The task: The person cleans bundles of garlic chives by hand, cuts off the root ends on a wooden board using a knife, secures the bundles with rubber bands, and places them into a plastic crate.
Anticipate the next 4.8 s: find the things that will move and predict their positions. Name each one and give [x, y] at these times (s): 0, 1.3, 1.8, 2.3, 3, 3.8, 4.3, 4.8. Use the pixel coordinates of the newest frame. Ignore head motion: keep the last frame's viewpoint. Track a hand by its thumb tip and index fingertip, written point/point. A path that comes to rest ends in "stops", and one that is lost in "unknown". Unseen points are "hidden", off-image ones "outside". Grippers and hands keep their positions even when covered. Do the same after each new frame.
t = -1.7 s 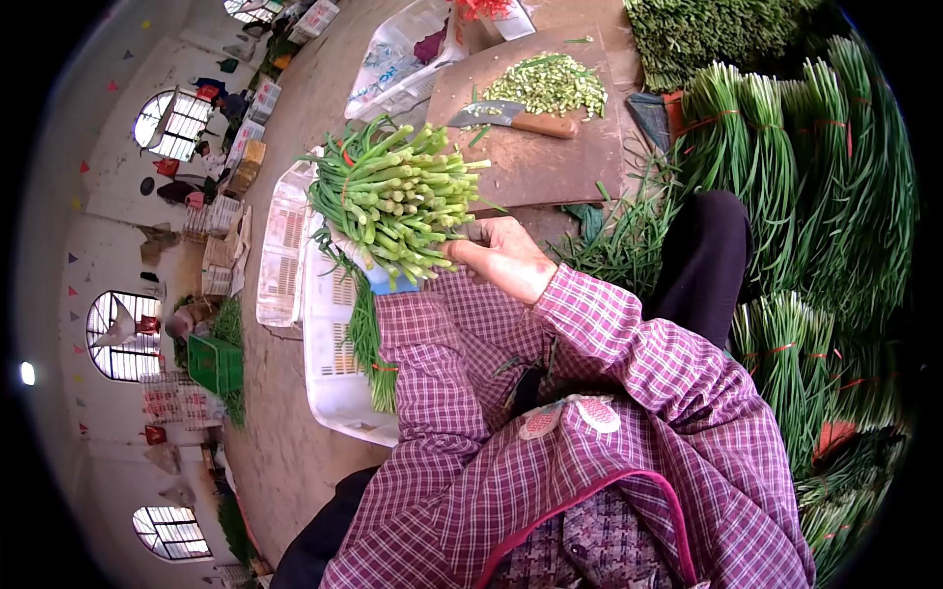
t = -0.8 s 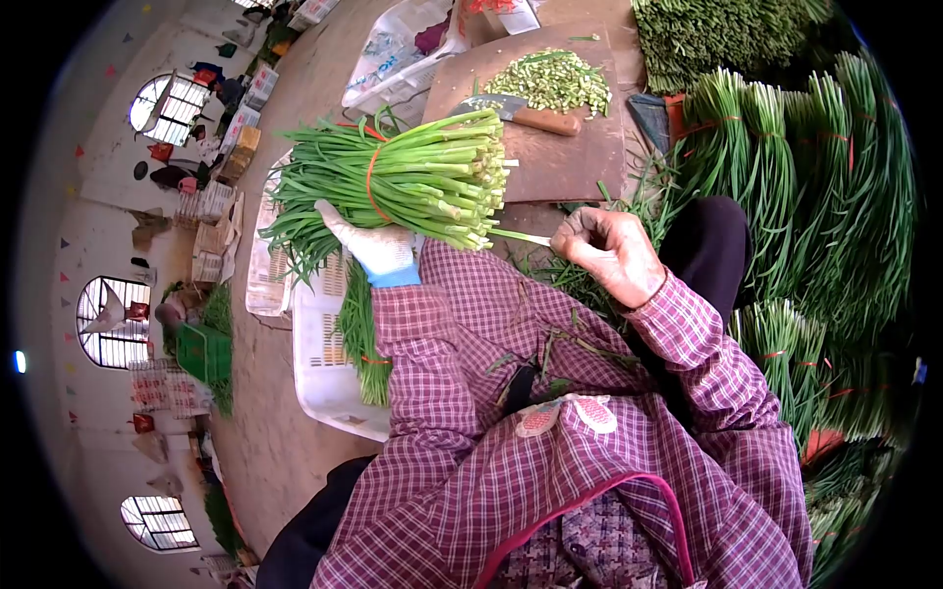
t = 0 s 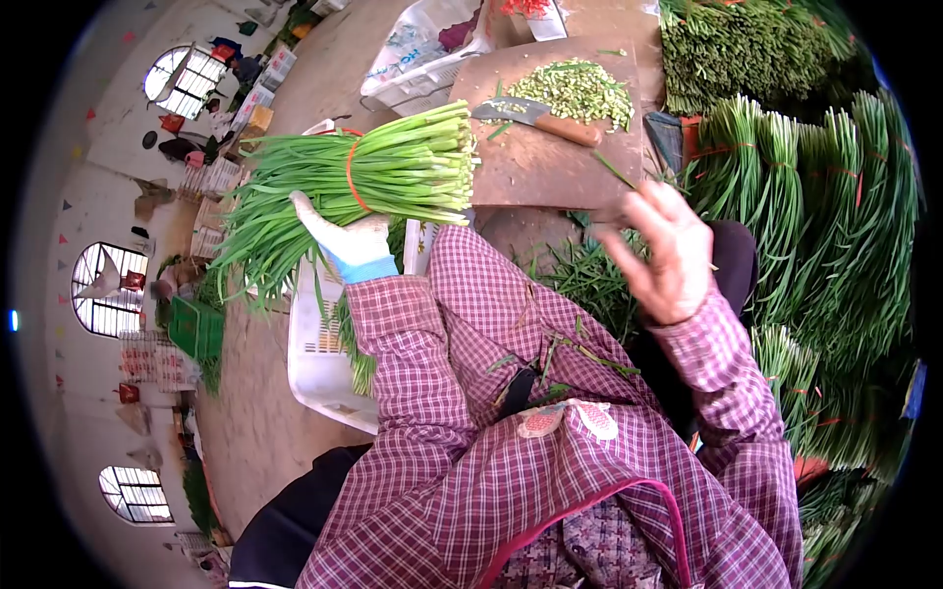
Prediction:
garlic chive bundle with red band: [361, 174] [405, 221] [401, 231] [369, 232] [384, 242] [337, 251] [257, 255] [294, 282]
left hand: [287, 192]/[312, 160] [411, 195]/[433, 178] [472, 92]/[454, 75] [372, 247]/[381, 235] [378, 208]/[367, 227] [331, 251]/[357, 230] [291, 238]/[296, 225] [327, 317]/[316, 300]
right hand: [603, 228]/[619, 218] [476, 156]/[449, 172] [464, 188]/[440, 198] [429, 192]/[411, 206] [442, 209]/[420, 221] [397, 190]/[388, 201] [302, 213]/[329, 207] [327, 265]/[348, 268]

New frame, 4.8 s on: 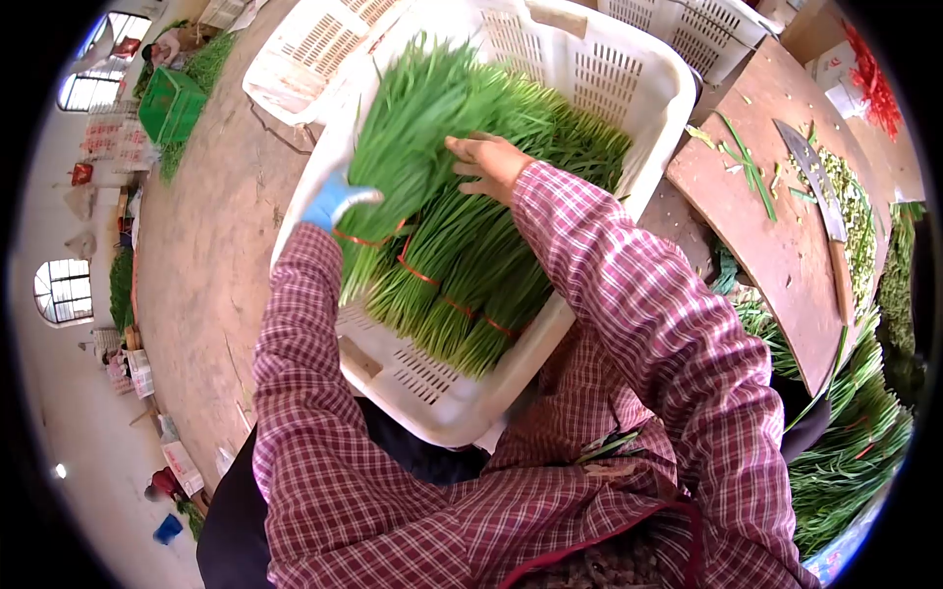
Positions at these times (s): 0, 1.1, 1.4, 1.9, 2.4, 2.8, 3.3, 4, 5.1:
garlic chive bundle with red band: [398, 169] [424, 196] [423, 207] [517, 172] stops
left hand: [381, 184]/[367, 145] [363, 220]/[355, 213] [380, 232]/[354, 231] [426, 114]/[424, 108] [457, 109]/[450, 104] [453, 101]/[447, 99] [625, 67]/[631, 63] [718, 404]/[739, 380] [778, 377]/[790, 360]
right hand: [444, 130]/[459, 135] [687, 297]/[661, 274] [675, 321]/[650, 301] [677, 307]/[656, 293] [655, 297]/[639, 295] [658, 292]/[641, 290] [668, 314]/[655, 298] [822, 463]/[822, 450] [837, 394]/[858, 406]

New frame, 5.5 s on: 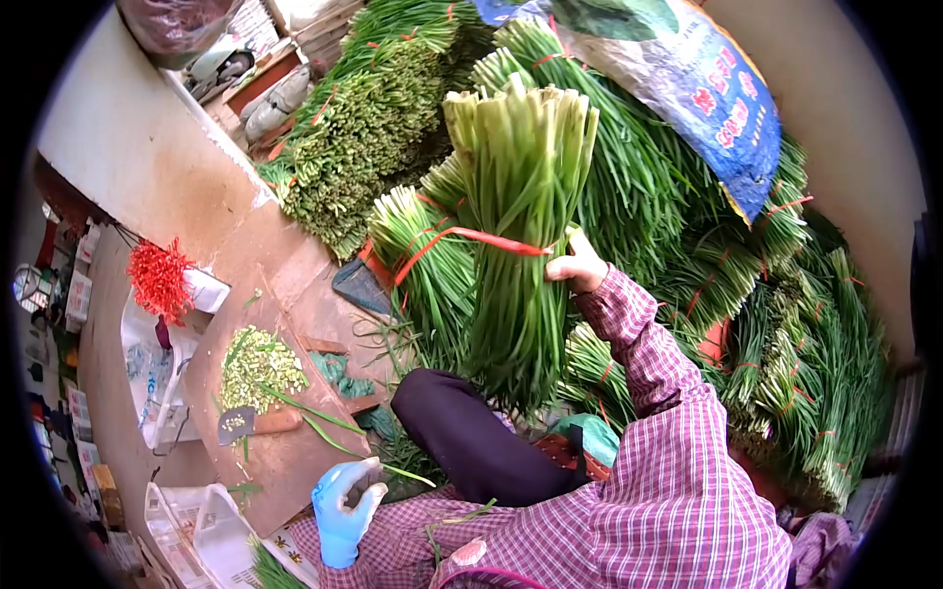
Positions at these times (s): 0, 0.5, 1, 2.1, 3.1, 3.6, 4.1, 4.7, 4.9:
garlic chive bundle with long red tie: [519, 258] [571, 296] [698, 280] [426, 270] [158, 430] [194, 555] [259, 522] [245, 541] [245, 541]
knife with wooden handle: [253, 423] [253, 423] [253, 423] [253, 423] [254, 427] [254, 430] [260, 408] [286, 450] [305, 467]
left hand: [382, 489]/[371, 463] [387, 508]/[380, 485] [340, 509]/[334, 485] [380, 496]/[368, 475] [153, 486]/[122, 433] [219, 549]/[154, 503] [281, 502]/[215, 462] [288, 478]/[236, 460] [289, 477]/[238, 458]
right hand: [540, 276]/[522, 209] [623, 306]/[588, 243] [717, 280]/[706, 227] [414, 279]/[447, 229] [206, 496]/[139, 361] [281, 437]/[276, 409] [276, 431]/[262, 407] [325, 486]/[310, 464] [339, 494]/[311, 475]

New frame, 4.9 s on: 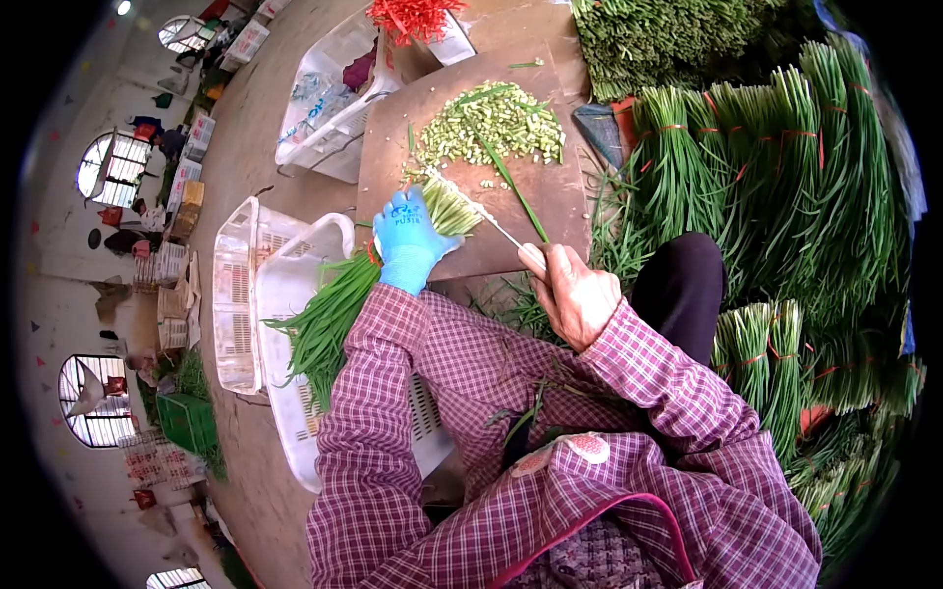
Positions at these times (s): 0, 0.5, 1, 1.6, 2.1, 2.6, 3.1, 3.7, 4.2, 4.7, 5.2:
garlic chive bundle with long red tie: [354, 280] [353, 280] [357, 278] [353, 281] [349, 292] [345, 303] [361, 298] [329, 292] [353, 369] [392, 371] [394, 372]
knife with wooden handle: [508, 236] [508, 244] [512, 249] [481, 220] [462, 198] [490, 164] [498, 175] stops
right hand: [539, 283]/[529, 243] [538, 290]/[543, 263] [534, 283]/[554, 277] [503, 254]/[519, 237] [477, 215]/[483, 207] [514, 192]/[511, 149] [416, 285]/[344, 256] [351, 343]/[358, 269] [382, 376]/[375, 328] [429, 300]/[430, 275] [428, 317]/[430, 294]

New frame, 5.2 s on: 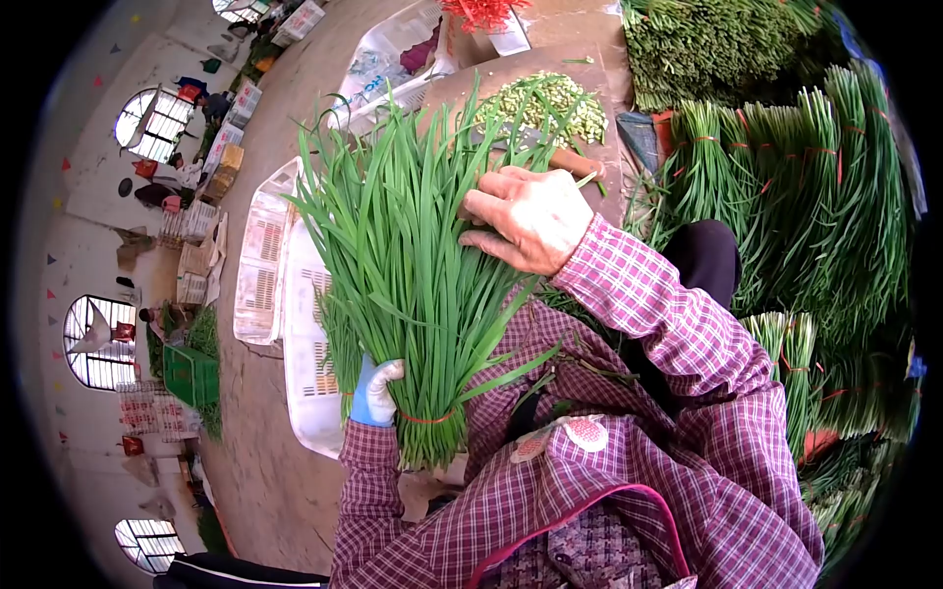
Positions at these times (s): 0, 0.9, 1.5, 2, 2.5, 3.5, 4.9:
garlic chive bundle with long red tie: [420, 324] [375, 283] [454, 289] [458, 298] [456, 325] [453, 322] [459, 326]
left hand: [389, 366]/[399, 354] [374, 312]/[361, 290] [389, 352]/[414, 323] [436, 333]/[433, 304] [414, 357]/[415, 338] [420, 368]/[419, 349] [430, 359]/[427, 341]
right hand: [478, 236]/[485, 213] [473, 369]/[475, 288] [488, 300]/[458, 293] [492, 307]/[492, 262] [494, 322]/[486, 311] [520, 242]/[533, 225] [540, 271]/[544, 252]

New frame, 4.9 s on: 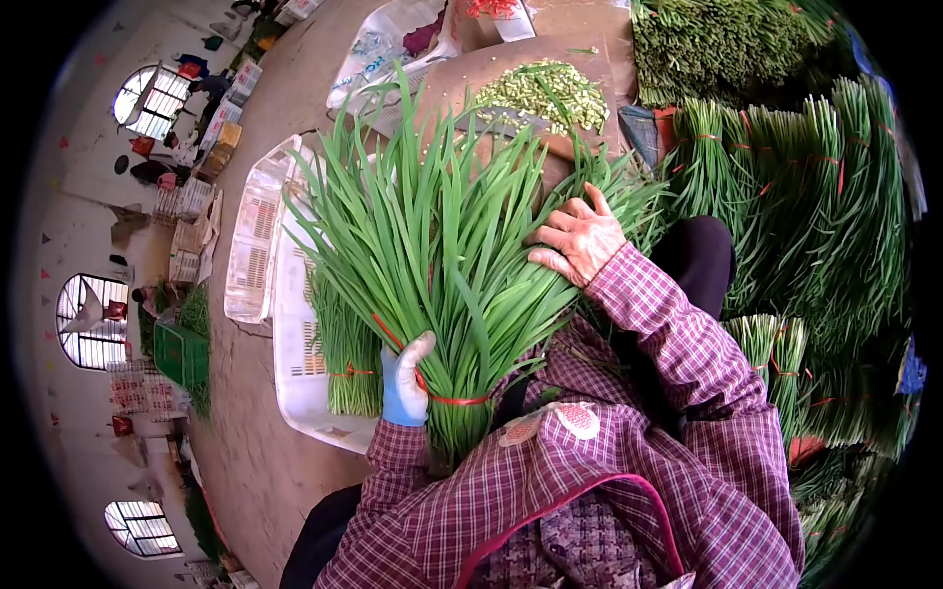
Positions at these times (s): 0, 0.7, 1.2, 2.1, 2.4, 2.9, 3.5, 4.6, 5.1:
garlic chive bundle with long red tie: [449, 309] [400, 230] [380, 219] [351, 217] [315, 239] [332, 244] hidden hidden hidden
single garlic chive stalk: hidden hidden hidden hidden hidden hidden hidden [472, 237] [615, 208]
left hand: [418, 341]/[416, 323] [336, 229]/[352, 207] [322, 248]/[365, 190] [294, 233]/[319, 188] [259, 269]/[283, 216] [277, 269]/[312, 211] unknown
right hand: [533, 257]/[538, 238] [486, 288]/[489, 247] [408, 203]/[421, 213] [462, 271]/[460, 250] [575, 229]/[588, 217] [413, 223]/[431, 187] [451, 217]/[438, 178] [509, 237]/[526, 230] [564, 260]/[562, 244]

